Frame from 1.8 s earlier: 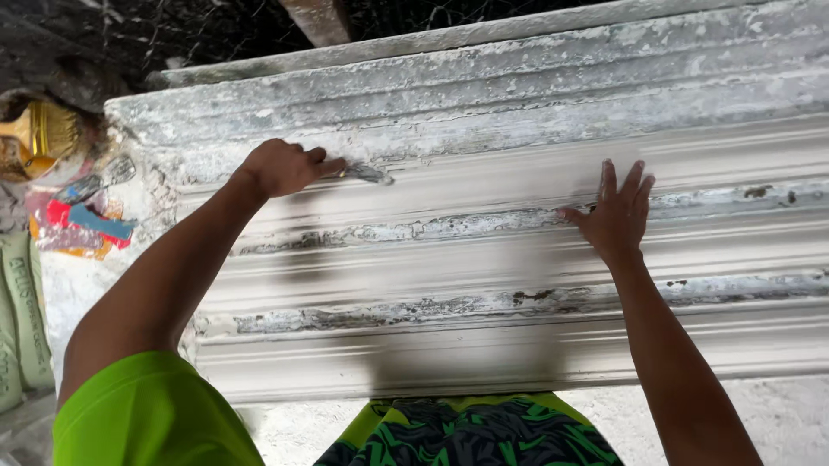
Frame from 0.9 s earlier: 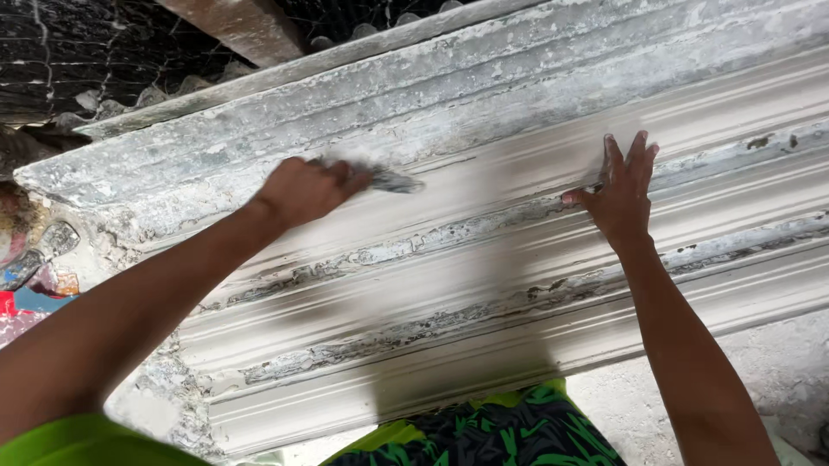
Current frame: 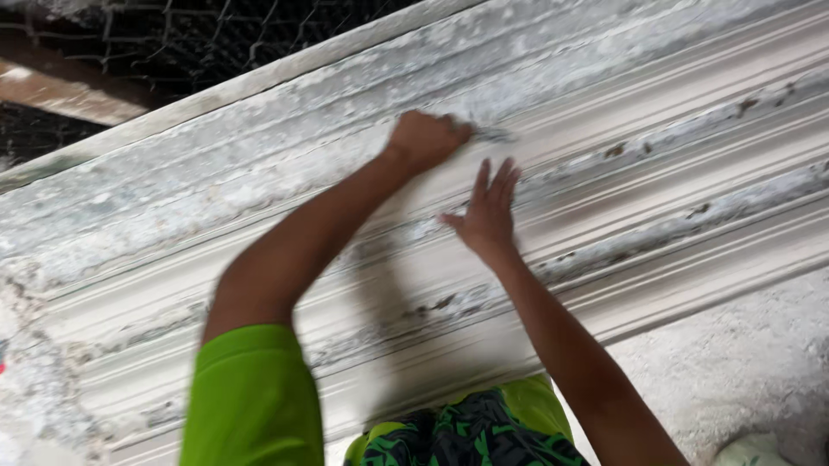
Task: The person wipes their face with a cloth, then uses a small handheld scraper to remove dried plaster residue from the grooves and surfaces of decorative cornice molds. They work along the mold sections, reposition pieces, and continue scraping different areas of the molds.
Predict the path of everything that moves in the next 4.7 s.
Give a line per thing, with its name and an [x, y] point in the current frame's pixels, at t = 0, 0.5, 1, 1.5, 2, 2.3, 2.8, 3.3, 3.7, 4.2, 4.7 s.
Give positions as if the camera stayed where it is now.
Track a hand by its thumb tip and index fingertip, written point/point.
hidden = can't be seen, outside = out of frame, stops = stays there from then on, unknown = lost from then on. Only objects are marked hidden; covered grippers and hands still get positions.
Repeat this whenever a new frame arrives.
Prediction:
small metal scraper with purple handle: [482, 133] [477, 131] [612, 79] [731, 32] [718, 41] [809, 5] outside outside outside outside outside
left hand: [455, 137]/[467, 126] [445, 139]/[470, 119] [581, 81]/[597, 68] [696, 36]/[710, 23] [699, 52]/[713, 34] [784, 9]/outside outside outside outside outside outside
right hand: [437, 217]/[489, 158] [696, 117]/[750, 56] [710, 105]/[773, 48] [824, 71]/outside outside outside outside outside outside outside outside

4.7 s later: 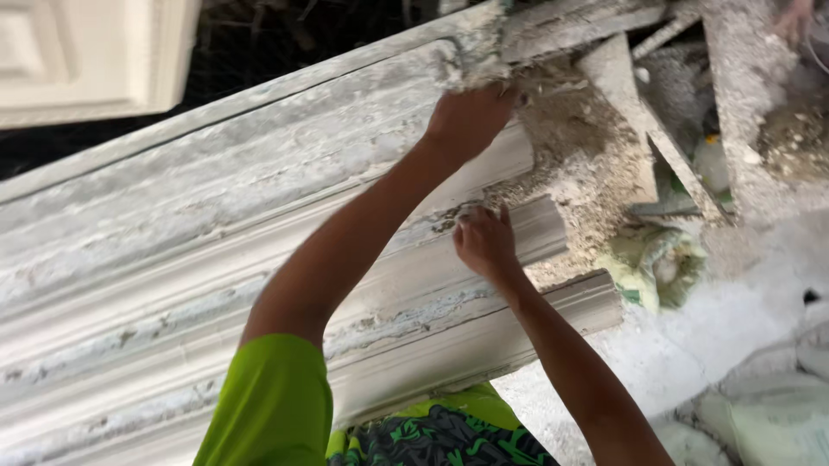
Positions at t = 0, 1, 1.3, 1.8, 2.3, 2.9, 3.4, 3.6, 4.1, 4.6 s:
small metal scraper with purple handle: [516, 98] outside outside outside outside outside outside outside outside outside
left hand: [502, 114]/[511, 85] outside outside outside outside outside outside outside outside outside
right hand: [460, 227]/[465, 221] [232, 438]/[229, 424] outside outside outside outside outside outside outside outside

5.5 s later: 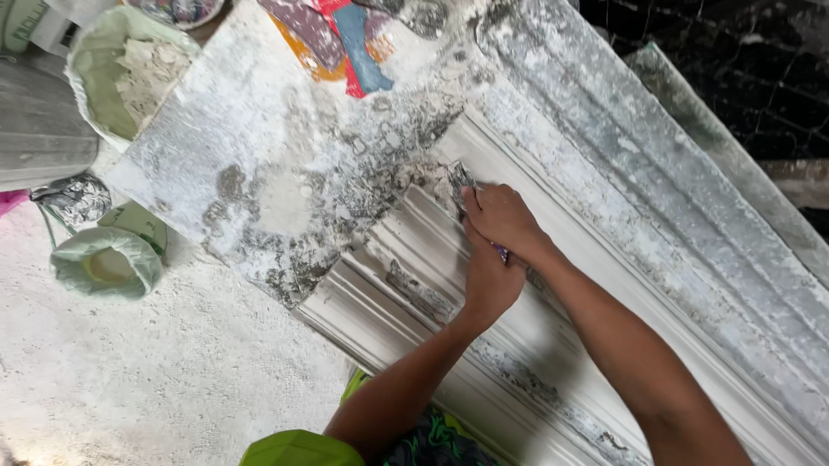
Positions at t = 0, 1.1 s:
small metal scraper with purple handle: [464, 188] [403, 205]
left hand: [511, 244]/[455, 192] [422, 222]/[397, 198]
right hand: [457, 186]/[473, 210] [440, 227]/[427, 212]

